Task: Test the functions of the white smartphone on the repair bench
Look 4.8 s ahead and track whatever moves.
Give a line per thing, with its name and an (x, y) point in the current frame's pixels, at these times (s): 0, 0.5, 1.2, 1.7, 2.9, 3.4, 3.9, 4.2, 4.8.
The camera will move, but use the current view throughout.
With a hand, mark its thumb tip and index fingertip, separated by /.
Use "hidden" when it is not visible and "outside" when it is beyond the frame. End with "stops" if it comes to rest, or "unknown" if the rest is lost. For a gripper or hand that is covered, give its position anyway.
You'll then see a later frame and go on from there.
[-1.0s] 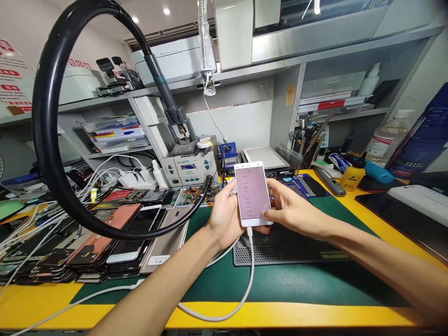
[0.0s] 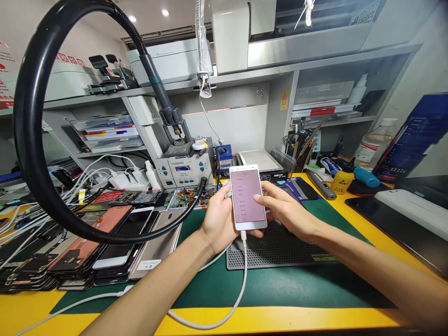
right hand: (252, 195)/(245, 190) (255, 207)/(246, 190) (257, 229)/(242, 188) (255, 226)/(242, 187) (252, 214)/(243, 189) (248, 194)/(244, 191) (252, 215)/(244, 191) (248, 203)/(244, 191) (252, 217)/(245, 191)

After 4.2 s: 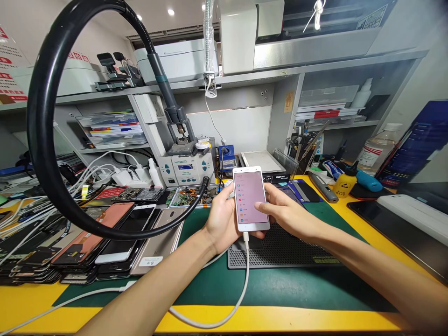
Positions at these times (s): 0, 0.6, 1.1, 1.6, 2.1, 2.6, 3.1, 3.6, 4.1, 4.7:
right hand: (252, 203)/(247, 191) (255, 217)/(248, 192) (251, 198)/(247, 190) (255, 217)/(249, 192) (254, 211)/(249, 192) (253, 205)/(250, 191) (257, 223)/(248, 192) (258, 230)/(246, 192) (258, 229)/(246, 191) (257, 225)/(246, 191)

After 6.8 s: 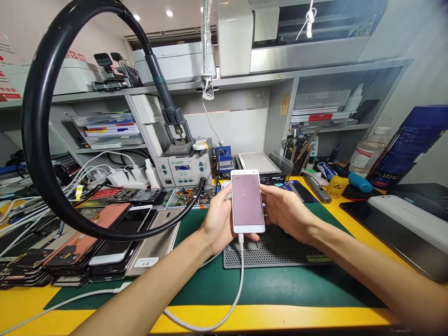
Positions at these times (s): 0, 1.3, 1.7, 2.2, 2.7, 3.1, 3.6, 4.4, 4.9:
right hand: (258, 186)/(242, 189) (255, 200)/(242, 191) (258, 181)/(242, 191) (261, 179)/(240, 184) (257, 184)/(240, 193) (259, 184)/(242, 193) (258, 184)/(242, 194) (257, 184)/(243, 194) (264, 177)/(240, 187)

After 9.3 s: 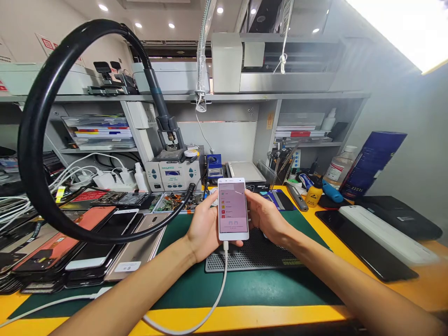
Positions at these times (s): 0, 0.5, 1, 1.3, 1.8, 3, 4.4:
right hand: (244, 189)/(225, 194) (244, 190)/(225, 194) (244, 190)/(225, 195) (244, 190)/(225, 195) (244, 190)/(226, 196) (240, 191)/(228, 202) (241, 196)/(230, 200)

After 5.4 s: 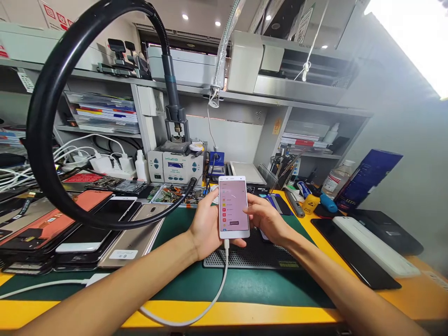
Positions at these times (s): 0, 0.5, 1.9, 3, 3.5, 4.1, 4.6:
right hand: (243, 209)/(229, 198) (247, 193)/(232, 200) (245, 194)/(232, 199) (244, 196)/(233, 201) (244, 195)/(230, 201) (244, 195)/(232, 203) (244, 215)/(230, 200)

